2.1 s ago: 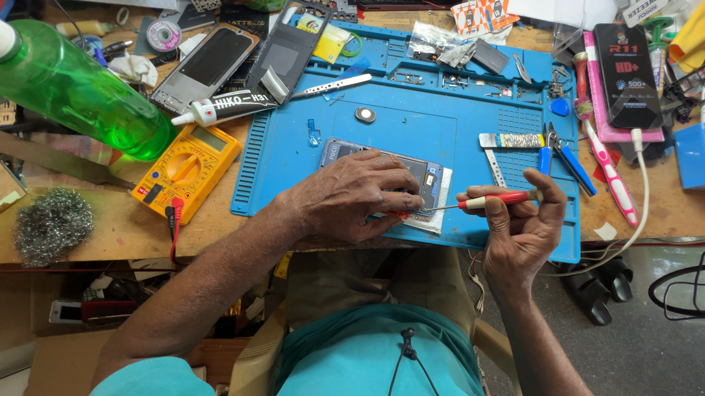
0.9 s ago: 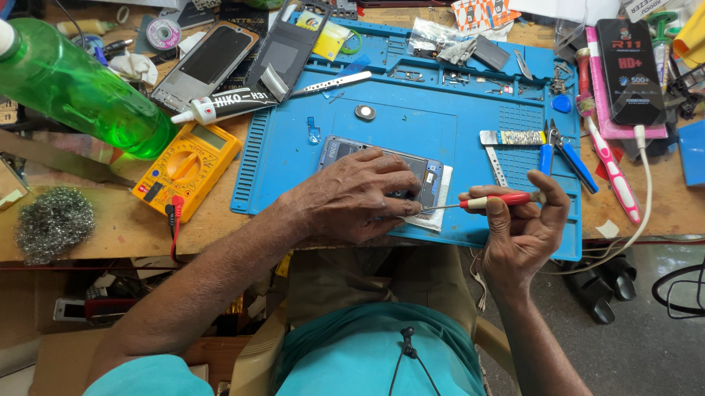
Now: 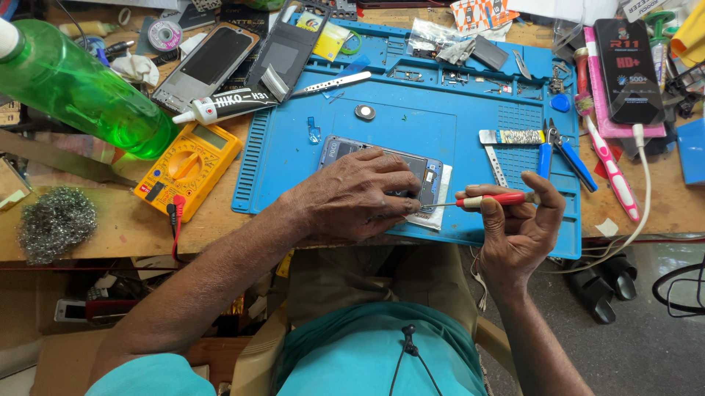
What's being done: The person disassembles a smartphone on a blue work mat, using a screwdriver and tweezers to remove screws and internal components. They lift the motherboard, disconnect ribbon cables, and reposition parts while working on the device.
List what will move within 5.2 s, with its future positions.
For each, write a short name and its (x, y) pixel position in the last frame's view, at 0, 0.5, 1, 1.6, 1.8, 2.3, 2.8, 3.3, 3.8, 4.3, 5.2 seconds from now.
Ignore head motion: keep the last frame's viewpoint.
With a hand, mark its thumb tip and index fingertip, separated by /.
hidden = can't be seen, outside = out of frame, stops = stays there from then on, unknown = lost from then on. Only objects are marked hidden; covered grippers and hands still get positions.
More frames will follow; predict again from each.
red and cream precision screwdriver: (483, 201) (478, 205) (434, 202) (454, 185) (452, 182) (446, 179) (450, 175) (463, 103) (452, 98) (480, 119) (507, 133)
left hand: (403, 222)/(413, 210) (406, 218)/(411, 208) (401, 214)/(413, 206) (401, 213)/(425, 173) (400, 212)/(425, 172) (403, 212)/(425, 171) (404, 210)/(427, 170) (393, 142)/(398, 116) (377, 120)/(380, 100) (409, 147)/(418, 120) (429, 134)/(421, 130)
right hand: (486, 201)/(524, 180) (474, 208)/(511, 183) (429, 212)/(428, 180) (444, 196)/(454, 166) (440, 196)/(447, 162) (439, 195)/(438, 159) (441, 189)/(448, 154) (463, 99)/(484, 59) (452, 95)/(470, 58) (485, 111)/(522, 79) (511, 129)/(555, 95)

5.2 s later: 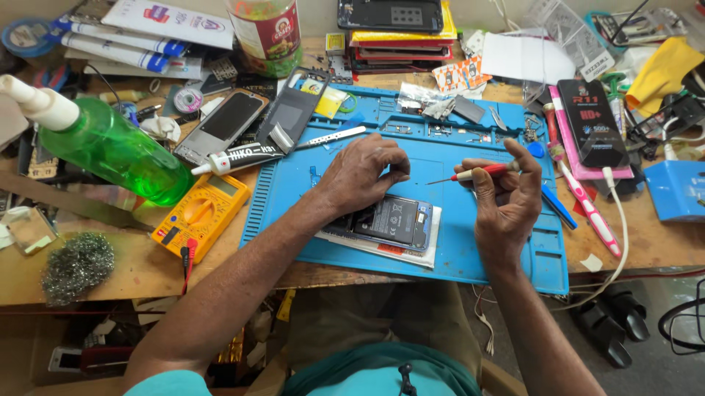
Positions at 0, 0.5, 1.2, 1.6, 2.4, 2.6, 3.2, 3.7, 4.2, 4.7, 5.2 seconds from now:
red and cream precision screwdriver: (471, 174) (490, 182) (479, 182) (480, 181) (483, 176) (500, 192) (466, 205) (466, 232) (461, 231) (450, 193) (440, 191)
left hand: (405, 177)/(398, 174) (415, 164)/(412, 183) (415, 167)/(414, 183) (416, 166)/(415, 182) (421, 174)/(422, 180) (418, 186)/(423, 181) (404, 220)/(405, 194) (401, 235)/(404, 195) stops
right hand: (474, 170)/(507, 140) (491, 186)/(539, 164) (480, 187)/(523, 167) (481, 186)/(526, 166) (484, 178)/(533, 159) (499, 192)/(556, 174) (461, 208)/(501, 184) (467, 235)/(503, 206) (463, 236)/(496, 208) (445, 197)/(481, 165) (434, 197)/(458, 162)

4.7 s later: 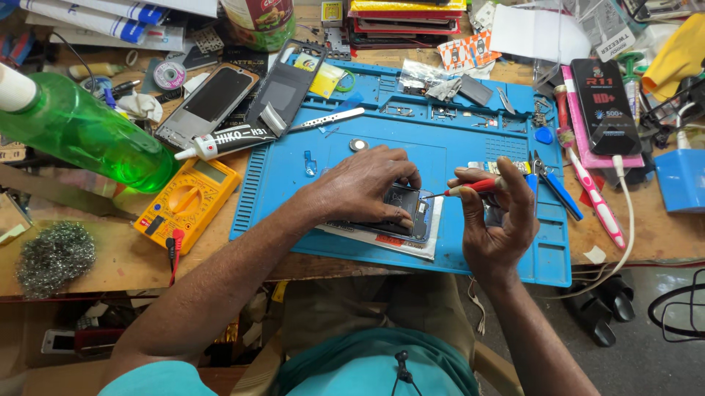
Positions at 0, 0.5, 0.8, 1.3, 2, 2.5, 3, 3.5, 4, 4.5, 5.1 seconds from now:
red and cream precision screwdriver: (465, 188) (454, 186) (447, 180) (439, 180) (434, 185) (438, 182) (462, 158) (475, 160) (477, 156) (498, 164) (471, 171)
left hand: (408, 233)/(413, 190) (407, 234)/(413, 191) (407, 234)/(412, 192) (406, 233)/(410, 193) (403, 234)/(410, 194) (406, 238)/(412, 196) (400, 165)/(397, 142) (398, 162)/(395, 148) (412, 177)/(412, 171) (386, 169)/(379, 169) (411, 148)/(405, 147)
right hand: (458, 192)/(500, 159) (447, 191)/(477, 155) (433, 181)/(446, 150) (432, 182)/(439, 152) (432, 187)/(435, 151) (431, 187)/(437, 154) (460, 153)/(484, 122) (470, 155)/(503, 124) (474, 152)/(504, 127) (493, 162)/(534, 144) (466, 168)/(498, 136)

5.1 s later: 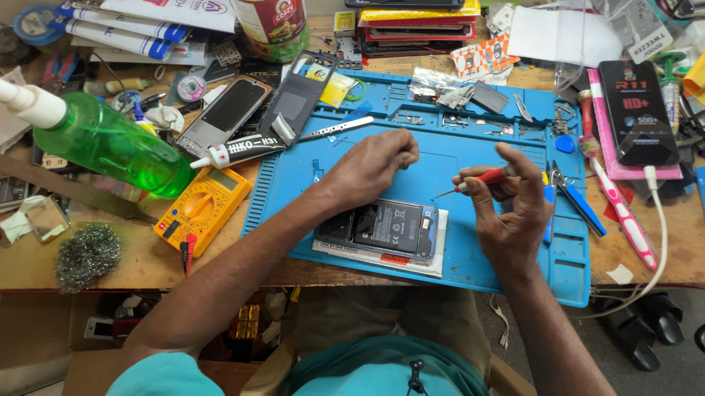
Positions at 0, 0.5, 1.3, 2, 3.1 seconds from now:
red and cream precision screwdriver: (474, 183) (485, 177) (492, 191) (504, 190) (487, 202)
left hand: (414, 157)/(408, 156) (414, 191)/(417, 181) (412, 217)/(438, 216) (413, 224)/(439, 221) (411, 228)/(435, 205)
right hand: (469, 179)/(502, 146) (485, 174)/(520, 145) (494, 183)/(523, 156) (510, 183)/(545, 157) (488, 198)/(523, 170)

